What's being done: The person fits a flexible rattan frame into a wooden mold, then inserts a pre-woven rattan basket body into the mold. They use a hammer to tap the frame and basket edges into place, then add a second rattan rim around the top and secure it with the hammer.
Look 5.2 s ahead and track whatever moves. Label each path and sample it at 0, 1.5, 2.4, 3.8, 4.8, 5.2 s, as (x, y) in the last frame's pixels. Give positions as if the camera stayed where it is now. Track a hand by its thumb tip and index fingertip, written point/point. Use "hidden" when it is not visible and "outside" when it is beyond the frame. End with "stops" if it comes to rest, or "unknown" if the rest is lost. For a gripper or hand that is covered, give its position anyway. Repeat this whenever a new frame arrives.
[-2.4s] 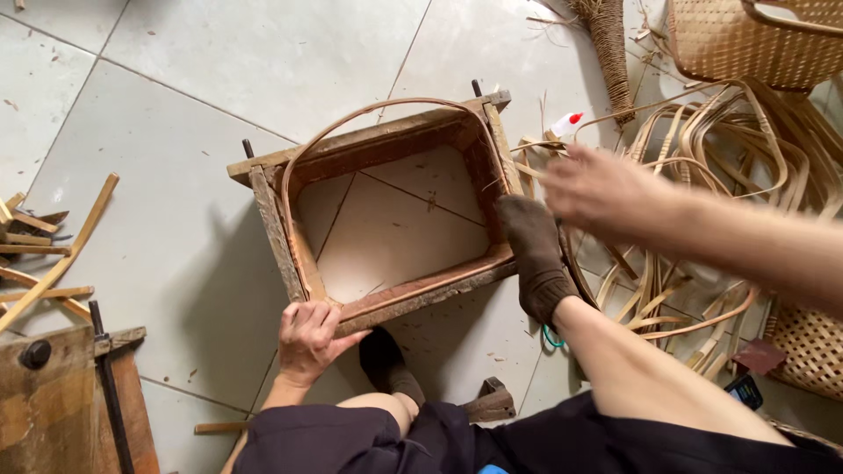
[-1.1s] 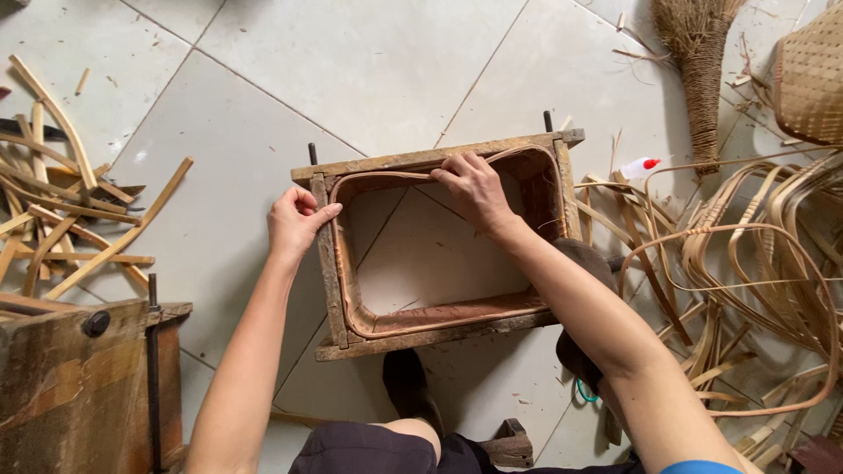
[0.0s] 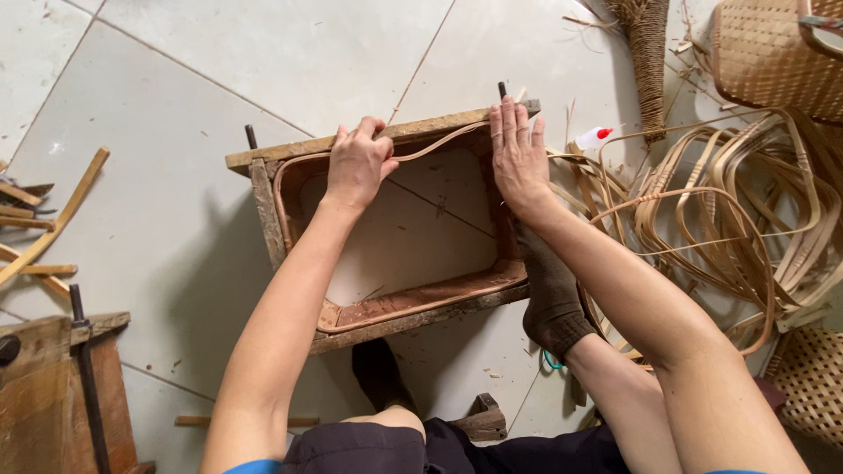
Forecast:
rattan hoop frame: (398, 230) (384, 234) (380, 251) stops
left hand: (404, 158)/(392, 148) (362, 262)/(341, 221) (398, 170)/(372, 142) (415, 318)/(411, 314) (418, 317)/(412, 308) (419, 347)/(415, 310)
right hand: (515, 151)/(497, 106) (467, 314)/(461, 289) (389, 328)/(383, 306) (514, 296)/(512, 295) (515, 302)/(506, 293) (520, 307)/(509, 291)

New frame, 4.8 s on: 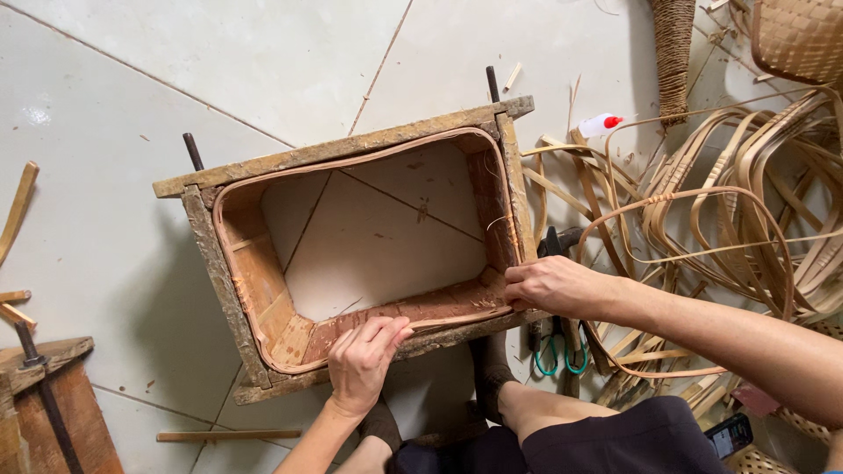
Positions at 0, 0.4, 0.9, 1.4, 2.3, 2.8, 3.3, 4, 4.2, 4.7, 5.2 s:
rectangular wooden mold: (366, 245) (366, 245) (366, 245) (366, 245) (366, 245) (344, 198) (357, 215) (346, 224) stops
rattan hoop frame: (369, 249) (373, 248) (386, 243) (389, 237) (379, 250) (366, 259) (365, 227) (356, 219) stops
rattan hoop frame: (685, 283) (685, 283) (685, 283) (685, 283) (685, 283) (685, 283) (685, 283) (685, 283) (681, 292) outside (582, 269)
left hand: (407, 331)/(401, 321) (410, 361)/(405, 322) (412, 353)/(406, 320) (232, 191)/(222, 174) (228, 279)/(212, 242) (193, 282)/(195, 275) (209, 273)/(192, 262) (157, 300)/(131, 290) (176, 304)/(147, 296) (354, 328)/(352, 297) (220, 270)/(257, 257)
right hand: (518, 309)/(508, 297) (523, 316)/(511, 298) (363, 140)/(331, 116) (371, 155)/(349, 148) (529, 130)/(534, 117) (540, 171)/(534, 162) (502, 193)/(504, 174) (576, 296)/(589, 285) (560, 293)/(569, 288) (728, 360)/(773, 363) (526, 312)/(515, 262)

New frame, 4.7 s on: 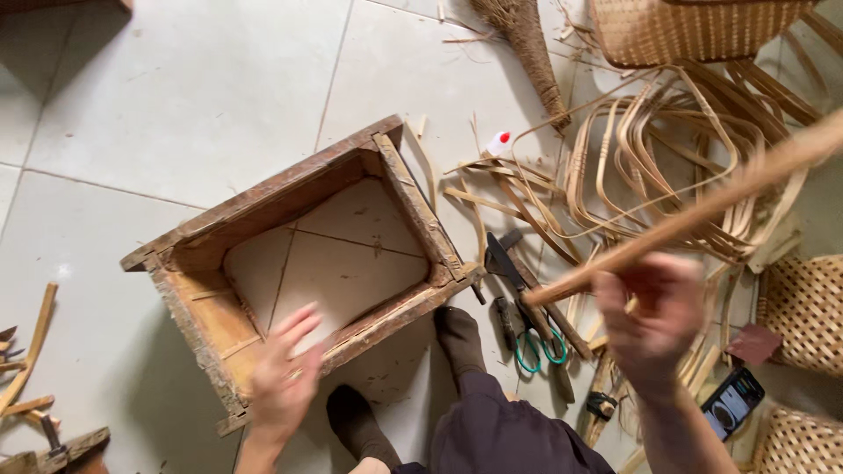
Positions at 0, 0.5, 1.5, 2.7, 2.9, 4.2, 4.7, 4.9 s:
rattan hoop frame: (698, 208) (401, 203) (313, 231) (299, 241) (305, 245) (315, 258) (310, 264) (308, 265)
left hand: (322, 345)/(313, 316) (188, 293)/(218, 284) (276, 364)/(270, 350) (298, 392)/(273, 371) (299, 395)/(274, 374) (311, 381)/(283, 365) (320, 387)/(286, 375) (320, 393)/(289, 374)
right hand: (606, 276)/(631, 265) (435, 279)/(411, 240) (384, 328)/(364, 327) (422, 239)/(418, 190) (444, 256)/(433, 215) (460, 288)/(468, 268) (451, 309)/(428, 272) (467, 263)/(445, 244)

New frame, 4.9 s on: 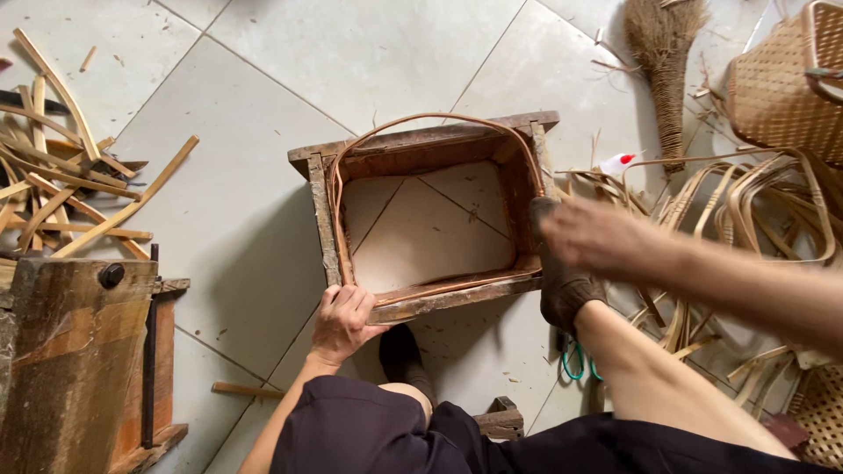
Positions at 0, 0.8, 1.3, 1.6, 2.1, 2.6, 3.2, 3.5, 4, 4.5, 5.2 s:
rattan hoop frame: (436, 211) (438, 220) (438, 221) (438, 221) (441, 216) (435, 221) (429, 226) (434, 227) (439, 218) stops
left hand: (387, 330)/(371, 301) (335, 217)/(312, 218) (339, 208)/(312, 210) (337, 209)/(311, 212) (340, 241)/(313, 235) (401, 196)/(402, 170) (441, 154)/(432, 141) (431, 146)/(435, 116) (378, 282)/(376, 275) (377, 315)/(370, 291) (336, 325)/(323, 299)
right hand: (577, 259)/(559, 237) (442, 160)/(422, 147) (440, 168)/(425, 158) (432, 158)/(427, 152) (431, 159)/(427, 155) (435, 161)/(431, 158) (533, 164)/(526, 122) (528, 160)/(526, 114) (559, 167)/(544, 128) (559, 284)/(535, 243) (615, 270)/(621, 253)

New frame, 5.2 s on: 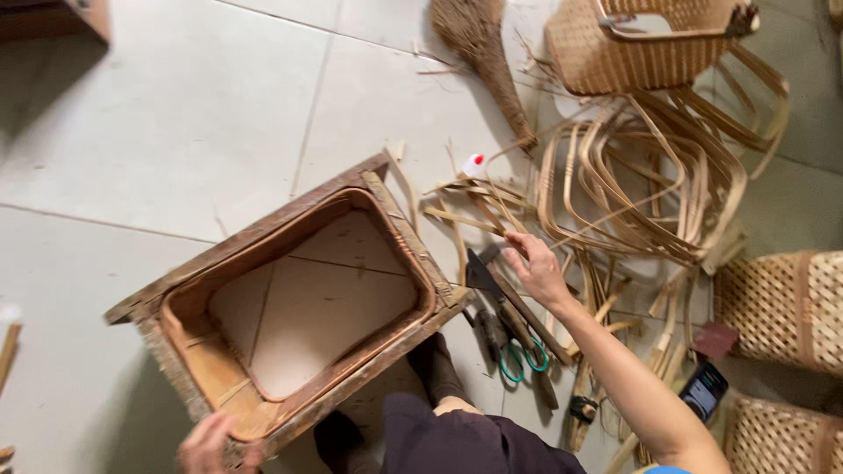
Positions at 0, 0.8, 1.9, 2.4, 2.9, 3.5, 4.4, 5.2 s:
rattan hoop frame: (298, 311) (298, 311) (298, 311) (298, 311) (298, 311) (298, 311) (312, 295) (310, 295)
teal-handled scissors: (516, 350) (516, 350) (265, 271) (257, 266) (258, 325) (378, 227) (460, 218) (460, 218)
thin rattan sliver: hidden (185, 310) (203, 291) (206, 292) (194, 296) (14, 382) stops
left hand: (254, 435)/(228, 416) (205, 316)/(184, 320) (210, 318)/(209, 324) (210, 320)/(212, 325) (197, 328)/(197, 330) (173, 303)/(134, 298) (171, 297)/(164, 292) (170, 298)/(163, 291)
right hand: (503, 258)/(504, 240) (519, 345)/(525, 313) (246, 280)/(264, 289) (240, 272)/(261, 279) (259, 348)/(251, 311) (370, 205)/(366, 192) (275, 246)/(248, 239) (278, 240)/(264, 229)

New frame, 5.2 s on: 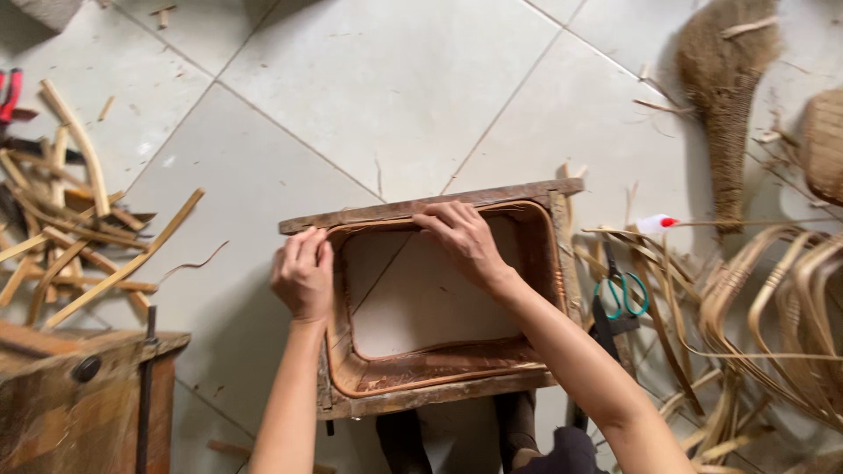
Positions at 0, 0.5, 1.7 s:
left hand: (322, 241)/(320, 232) (411, 221)/(410, 214) (349, 413)/(354, 379)
right hand: (434, 231)/(427, 216) (539, 216)/(535, 197) (565, 378)/(549, 342)

